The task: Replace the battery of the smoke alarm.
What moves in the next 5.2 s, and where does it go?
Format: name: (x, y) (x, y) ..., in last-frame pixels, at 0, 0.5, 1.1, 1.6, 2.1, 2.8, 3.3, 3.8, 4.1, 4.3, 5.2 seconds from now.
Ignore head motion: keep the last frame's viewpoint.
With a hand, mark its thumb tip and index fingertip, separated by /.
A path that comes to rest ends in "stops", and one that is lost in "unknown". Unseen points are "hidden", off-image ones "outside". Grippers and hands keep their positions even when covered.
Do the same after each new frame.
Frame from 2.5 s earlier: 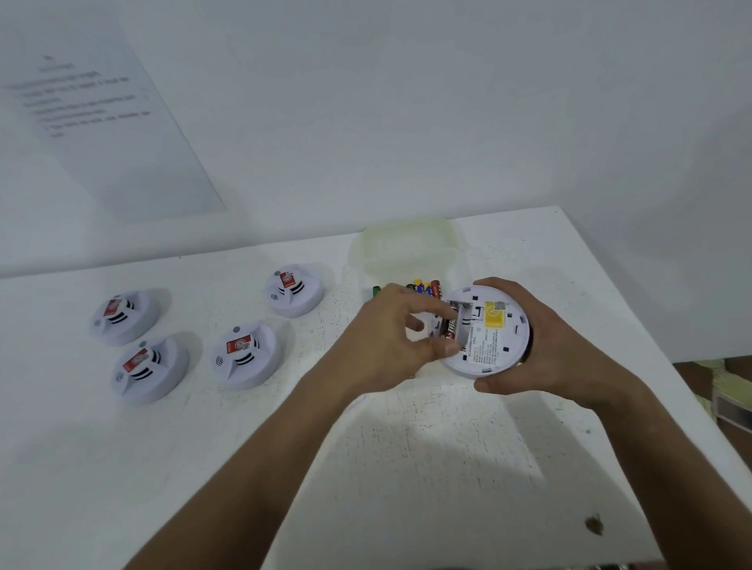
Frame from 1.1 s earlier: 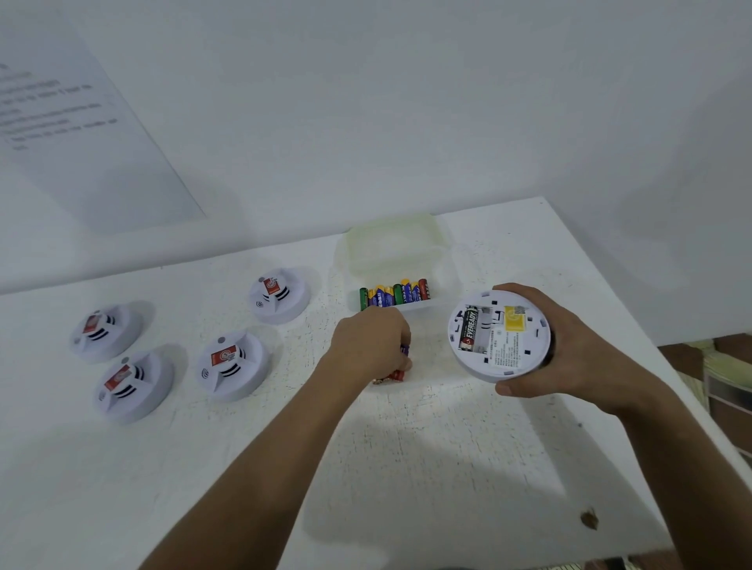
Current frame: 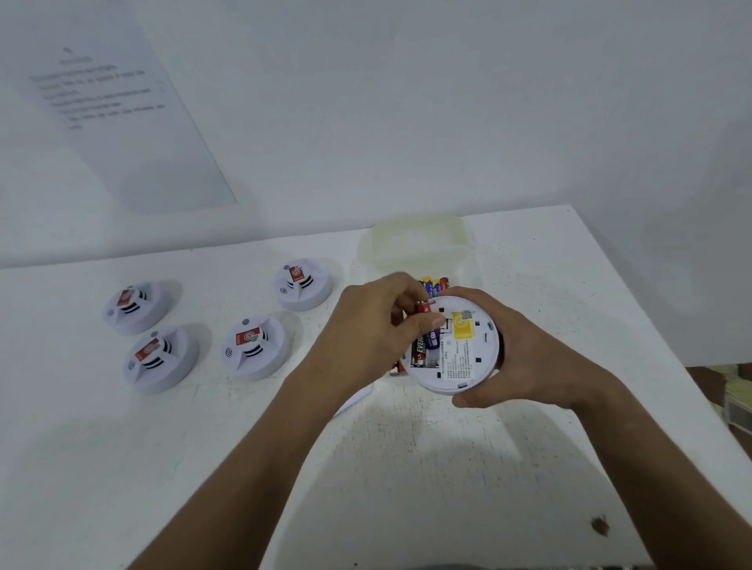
white round smoke alarm: (451, 344) (434, 343) (425, 339) (358, 355) (222, 362) (138, 371) (119, 383) (132, 389) (146, 374) (146, 376) (138, 372)
white plastic mounting plate: (355, 400) (344, 394) (335, 390) (261, 377) (188, 363) (101, 371) (79, 383) (104, 387) (113, 372) (105, 375) (101, 371)
black Eveready AA battery: (419, 349) (403, 347) (395, 338) (328, 358) hidden hidden hidden hidden hidden hidden hidden
blue and red AA battery: (430, 328) (417, 343) (409, 338) (341, 356) hidden hidden hidden hidden hidden hidden hidden
left hand: (440, 312)/(431, 297) (424, 394)/(421, 311) (342, 422)/(320, 388) (270, 415)/(245, 374) (184, 406)/(185, 346) (105, 404)/(120, 343) (83, 420)/(112, 347) (79, 432)/(129, 353) (100, 417)/(115, 349) (90, 417)/(116, 355) (89, 406)/(119, 334)
right hand: (456, 403)/(432, 303) (441, 404)/(414, 302) (434, 405)/(405, 305) (371, 422)/(340, 321) (230, 424)/(209, 323) (135, 426)/(130, 331) (122, 440)/(111, 345) (132, 447)/(125, 350) (149, 429)/(137, 337) (148, 429)/(137, 338) (140, 429)/(129, 329)

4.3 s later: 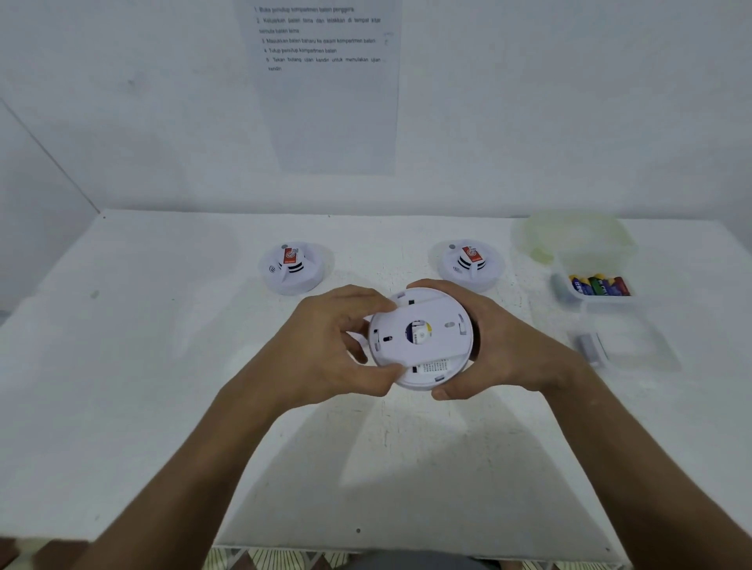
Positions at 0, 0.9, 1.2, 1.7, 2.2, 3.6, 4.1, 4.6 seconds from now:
white round smoke alarm: (422, 338) (419, 335) (418, 332) (412, 329) (408, 327) (409, 319) stops
white plastic mounting plate: (419, 333) (418, 328) (439, 339) hidden hidden hidden hidden hidden
left hand: (404, 374)/(405, 314) (404, 363)/(410, 292) (390, 347)/(385, 262) (406, 377)/(397, 288) (398, 373)/(399, 288) (400, 361)/(404, 278) stops
right hand: (434, 394)/(402, 299) (427, 392)/(404, 288) (422, 385)/(406, 288) (412, 383)/(413, 282) (406, 374)/(409, 281) (410, 371)/(410, 277) stops

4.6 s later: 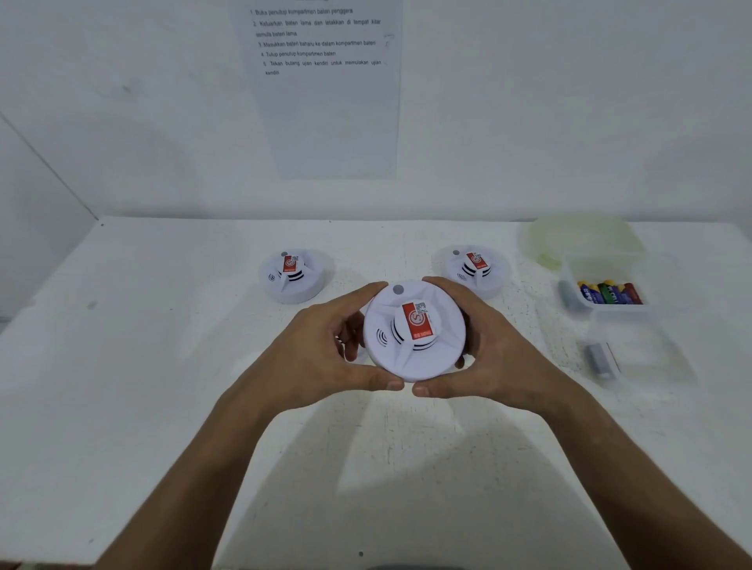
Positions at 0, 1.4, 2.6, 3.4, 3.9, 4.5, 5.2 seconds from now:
white round smoke alarm: (414, 330) (415, 317) (388, 269) stops
white round smoke alarm: (475, 269) (475, 269) (475, 269) (477, 268) (593, 257) outside (731, 304)
white plastic mounting plate: hidden hidden hidden hidden hidden (711, 306) (677, 300)
left hand: (404, 377)/(402, 288) (402, 360)/(405, 274) (374, 298)/(374, 269) (461, 302)/(448, 270) (581, 280)/(572, 220) outside (724, 335)/(717, 266)
right hand: (415, 385)/(416, 288) (411, 370)/(419, 275) (383, 301)/(395, 266) (488, 305)/(491, 272) (585, 304)/(586, 217) outside (730, 359)/(717, 258)

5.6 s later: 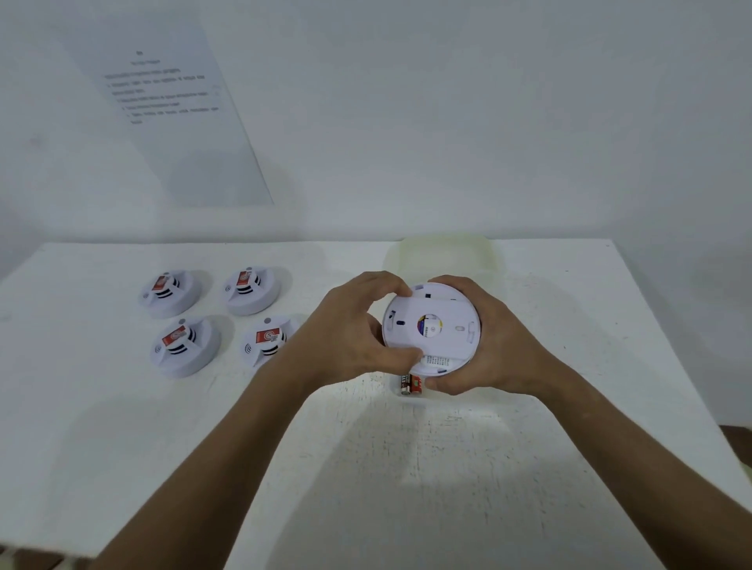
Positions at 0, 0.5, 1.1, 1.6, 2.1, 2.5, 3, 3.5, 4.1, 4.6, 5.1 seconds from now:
white round smoke alarm: (432, 329) (430, 331) (442, 333) (449, 343) (453, 350) (487, 347) (538, 321) (565, 317) (539, 314) (523, 325) (546, 318)
white plastic mounting plate: (430, 326) (427, 327) (388, 317) (348, 400) (369, 403) stops
blue and red AA battery: hidden hidden (409, 338) (420, 340) (421, 352) (455, 353) (488, 311) stops
blue and yellow AA battery: hidden hidden (422, 335) (431, 345) (435, 351) (469, 346) (524, 312) (552, 305) (527, 299) (510, 317) (499, 271)
left hand: (421, 358)/(415, 298) (413, 361)/(414, 296) (385, 359)/(367, 316) (356, 415)/(333, 379) (427, 371)/(420, 347) (447, 351)/(463, 323) (504, 310)/(505, 302) (481, 289)/(482, 289) (520, 322)/(526, 288) (508, 352)/(507, 300) (502, 261)/(485, 256)
right hand: (423, 379)/(422, 287) (427, 385)/(421, 291) (435, 388)/(429, 295) (450, 403)/(434, 309) (451, 406)/(434, 308) (487, 402)/(466, 310) (530, 371)/(526, 286) (557, 367)/(555, 284) (530, 359)/(528, 273) (519, 373)/(507, 286) (543, 366)/(536, 282)

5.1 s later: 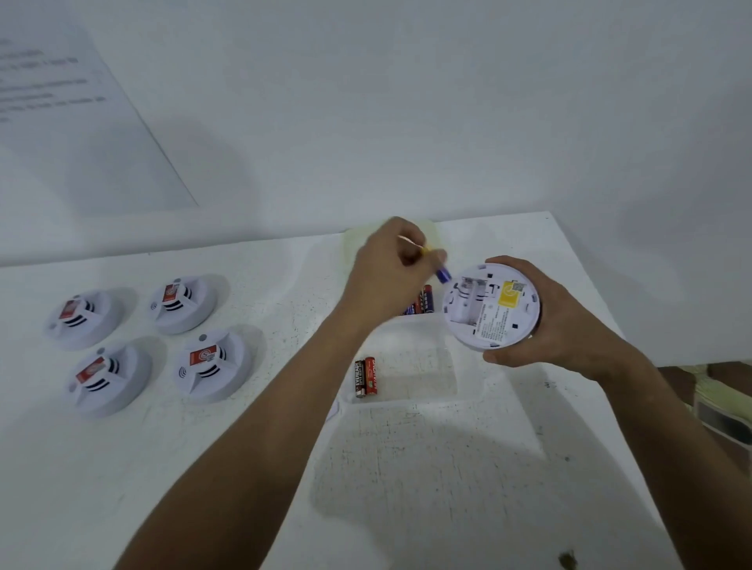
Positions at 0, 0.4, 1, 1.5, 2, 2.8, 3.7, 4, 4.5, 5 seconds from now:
white round smoke alarm: (491, 307) (506, 314) (480, 350) (472, 366) (466, 362) (443, 353) (444, 359) (446, 356) (452, 359) (445, 357)
blue and yellow AA battery: (437, 267) (422, 295) stops
red-orange AA battery: (370, 376) (370, 376) (370, 376) (372, 376) (365, 354) (409, 351) (412, 350) (414, 346) (421, 353) (415, 352)
black Eveready AA battery: (360, 377) (360, 377) (360, 377) (360, 377) (360, 377) hidden hidden hidden (362, 375) (355, 315)
left hand: (443, 252)/(425, 248) (434, 285)/(420, 278) (366, 361)/(361, 347) (381, 377)/(373, 351) (371, 352)/(362, 339) (422, 378)/(416, 336) (422, 378)/(396, 327) (417, 361)/(394, 324) (374, 385)/(365, 354) (358, 314)/(357, 303)
right hand: (491, 359)/(479, 270) (504, 372)/(492, 280) (486, 414)/(464, 308) (478, 431)/(454, 322) (472, 426)/(447, 321) (439, 413)/(422, 308) (450, 422)/(422, 316) (452, 416)/(426, 311) (458, 420)/(435, 317) (452, 419)/(429, 314)

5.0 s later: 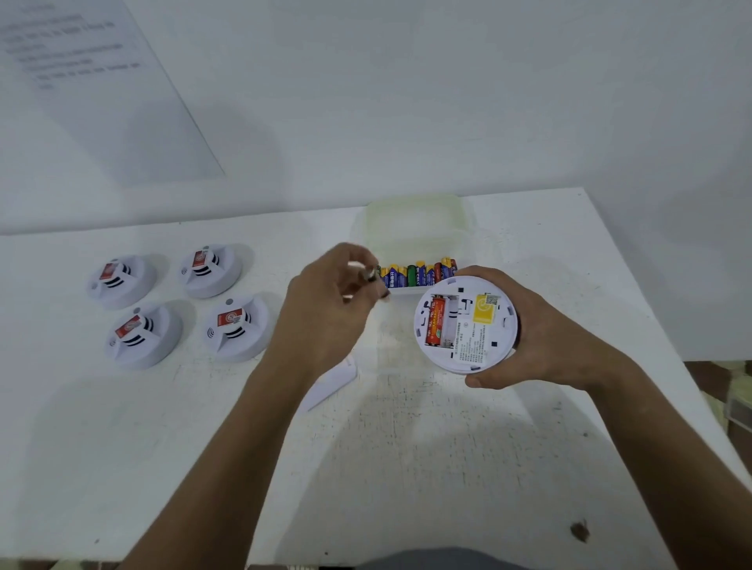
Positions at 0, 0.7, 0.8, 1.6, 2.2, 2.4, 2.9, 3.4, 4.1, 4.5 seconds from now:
white round smoke alarm: (465, 324) (423, 342) (422, 343) (413, 342) (406, 347) (384, 349) (285, 342) (252, 338) (233, 339) (241, 344)
white plastic mounting plate: (329, 382) (329, 382) (329, 382) (329, 382) (316, 385) (286, 373) (260, 340) (229, 335) (205, 335) hidden
red-orange AA battery: (435, 321) (389, 354) (389, 354) (380, 342) (375, 349) (351, 352) hidden hidden hidden hidden
black Eveready AA battery: (376, 280) (402, 341) (404, 341) (396, 340) (392, 347) (369, 348) hidden hidden hidden hidden
left hand: (380, 278)/(379, 266) (418, 320)/(403, 294) (422, 334)/(409, 302) (360, 403)/(335, 302) (330, 415)/(304, 380) (299, 408)/(273, 372) (249, 379)/(270, 307) (220, 368)/(240, 299) (182, 360)/(195, 298) (187, 352)/(196, 292)
right hand: (469, 384)/(451, 283) (427, 400)/(404, 295) (428, 402)/(404, 296) (418, 408)/(392, 301) (422, 416)/(385, 309) (396, 414)/(362, 311) (290, 406)/(268, 300) (246, 395)/(249, 295) (222, 396)/(230, 295) (232, 400)/(238, 289)

